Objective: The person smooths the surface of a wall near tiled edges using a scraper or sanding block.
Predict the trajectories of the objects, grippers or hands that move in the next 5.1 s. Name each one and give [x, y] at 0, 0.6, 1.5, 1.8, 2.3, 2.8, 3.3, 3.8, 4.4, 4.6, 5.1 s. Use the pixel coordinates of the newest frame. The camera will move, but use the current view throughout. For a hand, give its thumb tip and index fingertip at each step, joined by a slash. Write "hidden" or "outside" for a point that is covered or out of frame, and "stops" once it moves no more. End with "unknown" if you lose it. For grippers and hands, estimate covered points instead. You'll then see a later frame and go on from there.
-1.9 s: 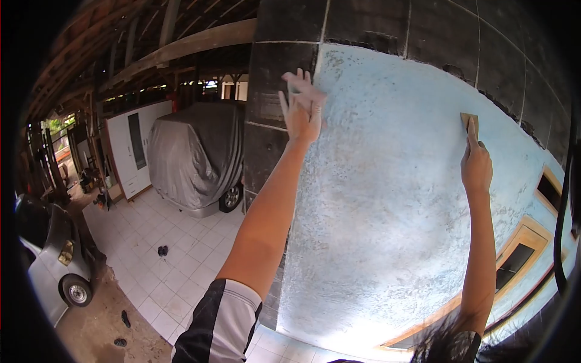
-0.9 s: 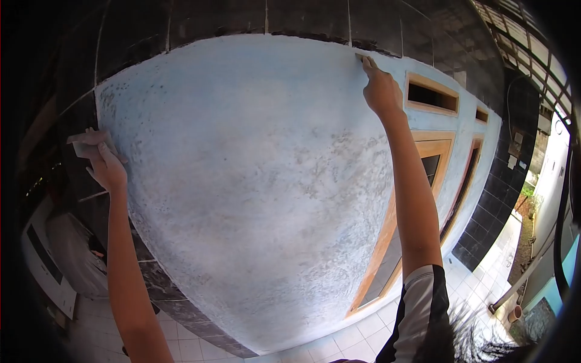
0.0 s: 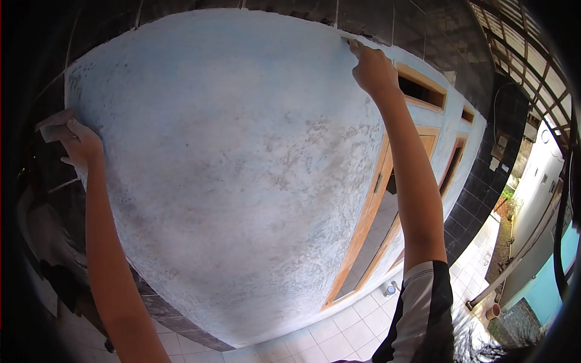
metal scraper with yellow handle: [355, 47] [354, 46] [366, 40] [369, 42] [368, 46] [368, 47] [368, 51] [373, 43] [371, 47] [369, 51] [370, 51]
right hand: [361, 65]/[353, 47] [360, 60]/[354, 44] [367, 58]/[364, 45] [370, 56]/[370, 47] [371, 60]/[370, 52] [367, 57]/[363, 47] [373, 67]/[366, 52] [378, 60]/[372, 47] [374, 67]/[368, 48] stops

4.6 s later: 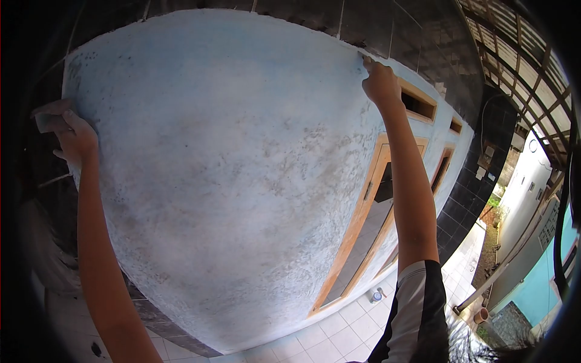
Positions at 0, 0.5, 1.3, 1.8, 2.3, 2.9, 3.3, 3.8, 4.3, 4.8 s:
metal scraper with yellow handle: [368, 63] [368, 63] [370, 57] [378, 65] [376, 67] [375, 66] [366, 62] [357, 82] [258, 305] [239, 317]
folded reddish sandpaper: [52, 116] [52, 117] [51, 117] [51, 118] [51, 118] [52, 118] [53, 117] [53, 119] [231, 318] [244, 311]
right hand: [368, 76]/[362, 59] [371, 79]/[363, 62] [370, 69]/[367, 61] [373, 60]/[380, 68] [367, 67]/[380, 68] [369, 69]/[378, 69] [365, 64]/[374, 60] [360, 93]/[363, 78] [269, 314]/[264, 297] [264, 344]/[259, 323]

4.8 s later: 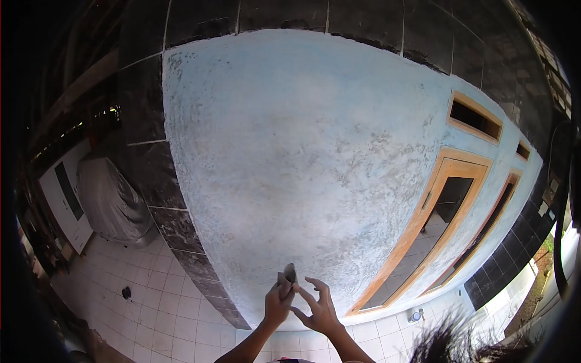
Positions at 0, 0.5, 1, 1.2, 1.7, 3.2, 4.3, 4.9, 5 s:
metal scraper with yellow handle: [282, 280] [284, 305] [277, 300] [283, 292] [175, 122] [181, 78] hidden [181, 77] [181, 78]
folded reddish sandpaper: [289, 277] [293, 304] [295, 307] [297, 302] [420, 145] [411, 72] [431, 71] [422, 70] [437, 74]
left hand: [290, 286]/[291, 286] [291, 308]/[291, 319] [286, 309]/[292, 299] [292, 311]/[292, 301] [200, 130]/[184, 116] [198, 81]/[185, 69] unknown
right hand: [293, 307]/[296, 285] [309, 321]/[300, 312] [297, 313]/[295, 305] [288, 310]/[297, 300] [411, 164]/[417, 153] [415, 86]/[414, 66] [435, 86]/[435, 72] [429, 87]/[428, 69] [432, 84]/[432, 67]

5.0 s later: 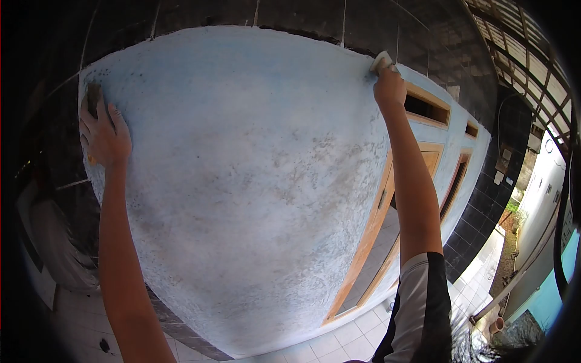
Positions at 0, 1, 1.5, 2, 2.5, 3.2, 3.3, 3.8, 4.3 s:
metal scraper with yellow handle: [93, 102] [93, 102] [93, 102] [93, 102] [94, 104] [94, 102] [93, 103] [98, 153] outside
folded reddish sandpaper: [382, 64] [375, 60] [381, 62] [350, 59] [363, 55] [369, 73] [398, 96] [321, 296] [268, 354]
left hand: [111, 104]/[100, 91] [110, 104]/[98, 91] [109, 104]/[98, 91] [110, 103]/[100, 91] [112, 105]/[102, 92] [114, 105]/[104, 91] [113, 105]/[103, 89] [130, 157]/[110, 132] [255, 360]/[268, 357]
right hand: [377, 75]/[377, 57] [369, 74]/[370, 60] [378, 77]/[379, 61] [357, 75]/[355, 53] [361, 68]/[364, 55] [369, 84]/[373, 76] [391, 109]/[396, 98] [316, 303]/[316, 293] [274, 351]/[268, 347]

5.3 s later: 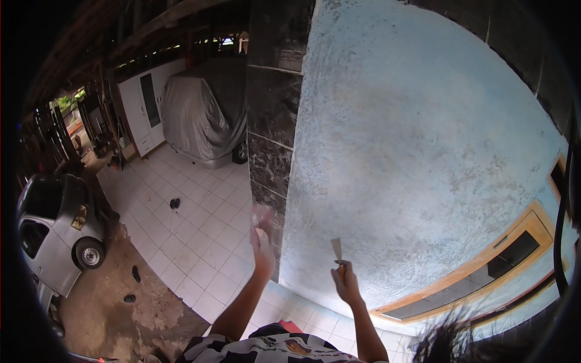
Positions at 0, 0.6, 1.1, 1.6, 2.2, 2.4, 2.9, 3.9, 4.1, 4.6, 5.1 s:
metal scraper with yellow handle: [339, 257] [454, 86] [441, 48] [419, 32] [360, 10] [353, 10] [355, 2] [430, 35] [437, 25] [435, 23] [455, 8]
folded reddish sandpaper: [262, 222] [288, 78] [289, 78] [288, 78] [287, 78] [288, 78] [288, 79] hidden hidden [287, 79] [288, 78]
left hand: [258, 227]/[256, 208] [302, 75]/[281, 66] [303, 77]/[282, 66] unknown
right hand: [334, 271]/[341, 261] [462, 109]/[462, 85] [453, 75]/[437, 40] [427, 56]/[411, 22] [367, 31]/[352, 2] [359, 30]/[349, 7] [359, 18]/[356, 6] [436, 60]/[427, 31] [442, 50]/[434, 24] [442, 39]/[433, 22] [455, 14]/[455, 3]

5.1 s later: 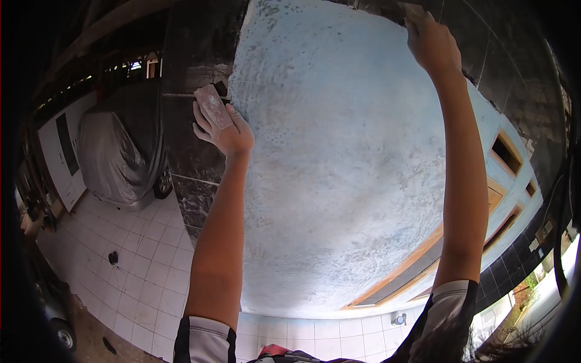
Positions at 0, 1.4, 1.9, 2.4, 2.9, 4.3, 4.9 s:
metal scraper with yellow handle: [415, 16] [403, 34] [391, 29] [399, 30] [407, 33] hidden [301, 291]
folded reddish sandpaper: [213, 106] hidden [213, 107] [214, 108] [214, 108] hidden [268, 319]
right hand: [414, 23]/[414, 10] [396, 43]/[402, 49] [384, 39]/[391, 46] [394, 41]/[401, 46] [396, 41]/[403, 45] unknown

